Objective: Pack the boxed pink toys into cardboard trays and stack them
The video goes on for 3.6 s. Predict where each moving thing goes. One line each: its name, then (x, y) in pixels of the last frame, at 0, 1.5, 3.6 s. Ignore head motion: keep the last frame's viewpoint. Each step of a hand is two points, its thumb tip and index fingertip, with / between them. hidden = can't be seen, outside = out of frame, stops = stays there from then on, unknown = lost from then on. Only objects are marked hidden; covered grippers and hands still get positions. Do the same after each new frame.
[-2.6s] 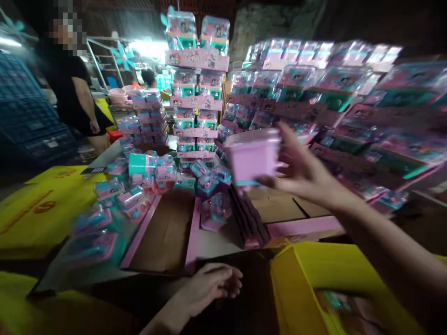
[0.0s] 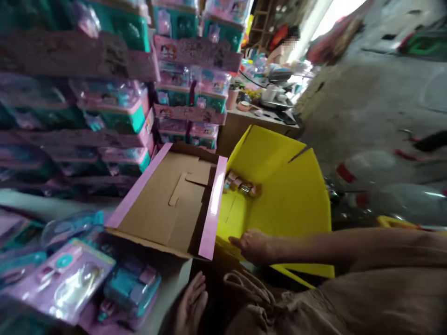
large yellow carton: (269, 200) (286, 168) (281, 187)
pink and teal boxed toy: (226, 185) (226, 185) (224, 199)
left hand: (204, 292)/(201, 276) (255, 210)/(257, 204) (228, 203)/(230, 192)
right hand: (243, 252)/(231, 239) (310, 231)/(304, 237) (251, 185)/(255, 183)

